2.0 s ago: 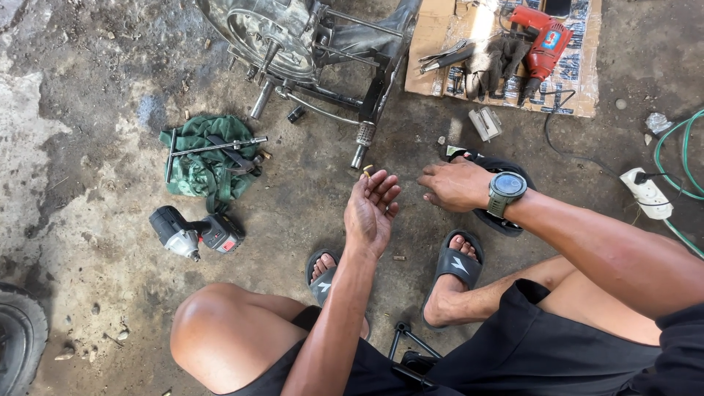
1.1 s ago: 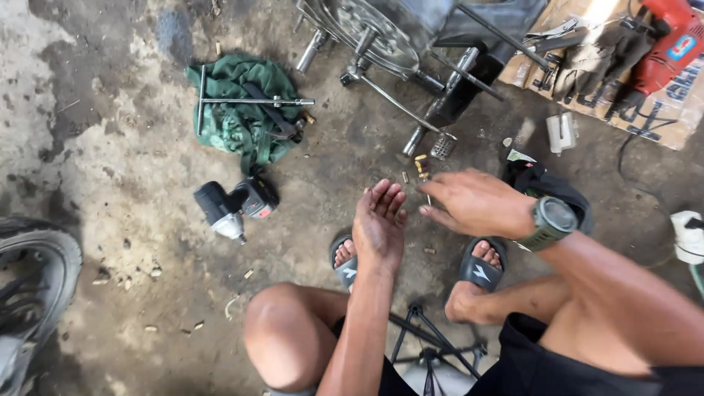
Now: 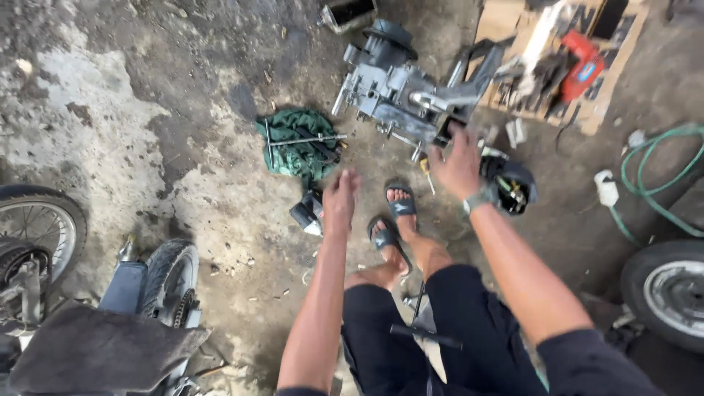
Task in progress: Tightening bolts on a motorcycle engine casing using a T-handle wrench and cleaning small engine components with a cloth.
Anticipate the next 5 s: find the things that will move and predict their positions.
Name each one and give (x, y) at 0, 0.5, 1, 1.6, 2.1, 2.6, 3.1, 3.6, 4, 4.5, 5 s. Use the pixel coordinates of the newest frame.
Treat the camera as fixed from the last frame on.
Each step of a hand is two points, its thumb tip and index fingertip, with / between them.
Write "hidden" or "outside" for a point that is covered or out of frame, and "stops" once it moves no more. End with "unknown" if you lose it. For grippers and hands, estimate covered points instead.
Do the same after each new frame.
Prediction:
cordless impact wrench: (309, 212) (305, 202) (308, 205) (261, 134) (267, 67) (263, 64) (267, 69) (268, 72) (276, 89) stops
left hand: (345, 167)/(353, 168) (310, 197)/(281, 198) (308, 201)/(291, 209) (266, 129)/(243, 134) (275, 64)/(248, 51) (271, 58)/(245, 46) (274, 52)/(246, 36) (274, 48)/(248, 32) (323, 73)/(312, 51) (344, 94)/(342, 94) (344, 100)/(345, 102)
right hand: (434, 145)/(448, 119) (390, 178)/(402, 161) (337, 203)/(345, 191) (336, 174)/(341, 164) (349, 126)/(347, 122) (358, 110)/(353, 106) stops

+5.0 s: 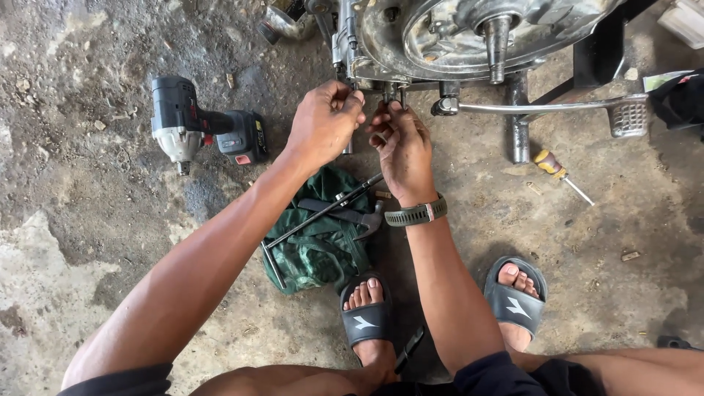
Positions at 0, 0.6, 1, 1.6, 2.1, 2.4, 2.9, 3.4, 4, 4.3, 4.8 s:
left hand: (357, 97)/(362, 105) (357, 97)/(363, 105) (356, 98)/(363, 107) (357, 96)/(364, 107) (357, 97)/(363, 106) (357, 97)/(364, 107) (358, 98)/(364, 110) (358, 98)/(365, 110) (358, 99)/(365, 109) (347, 92)/(354, 106) (360, 56)/(341, 56)

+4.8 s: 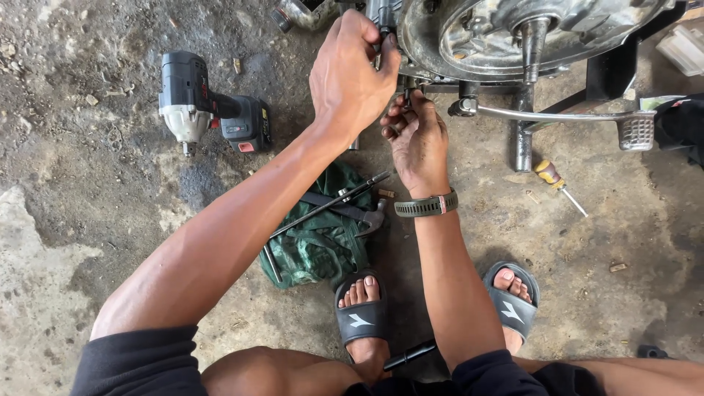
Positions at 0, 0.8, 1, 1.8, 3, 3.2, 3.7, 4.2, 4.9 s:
chrome pedal lever: (554, 118) (554, 118) (554, 118) (554, 122) (563, 117) (560, 121) (510, 129) (553, 121) (522, 125)
left hand: (389, 46)/(371, 44) (367, 22)/(366, 42) outside outside outside outside outside outside outside
right hand: (417, 96)/(404, 102) (426, 97)/(396, 105) (531, 146)/(497, 140) (646, 129)/(682, 91) (668, 130)/outside (653, 133)/(703, 90) (565, 144)/(594, 121) (654, 135)/outside (580, 151)/(616, 120)

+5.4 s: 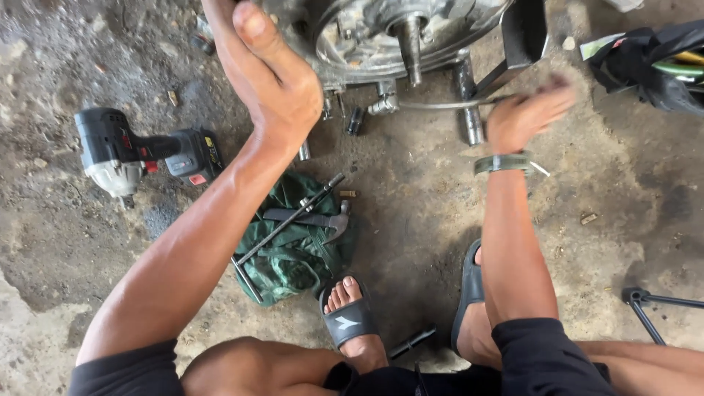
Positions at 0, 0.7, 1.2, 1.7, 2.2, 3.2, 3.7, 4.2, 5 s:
chrome pedal lever: (462, 105) (465, 101) (480, 93) (445, 113) (457, 107) (463, 102) (459, 103) (483, 92) (486, 92)
right hand: (525, 116)/(550, 76) (531, 115)/(553, 75) (575, 96)/(597, 64) (505, 121)/(544, 97) (518, 114)/(537, 87) (520, 117)/(542, 83) (514, 115)/(532, 91) (573, 97)/(595, 68) (580, 99)/(611, 70)

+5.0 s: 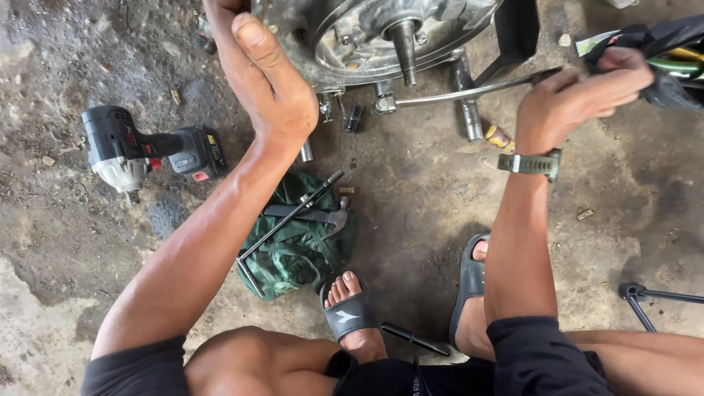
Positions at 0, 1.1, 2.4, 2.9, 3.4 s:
left hand: (247, 34)/outside (280, 149)/(278, 160) (333, 167)/(332, 168) stops
right hand: (568, 97)/(595, 69) (341, 170)/(332, 166) (377, 156)/(372, 149) (381, 140)/(374, 125) (376, 117)/(366, 102)

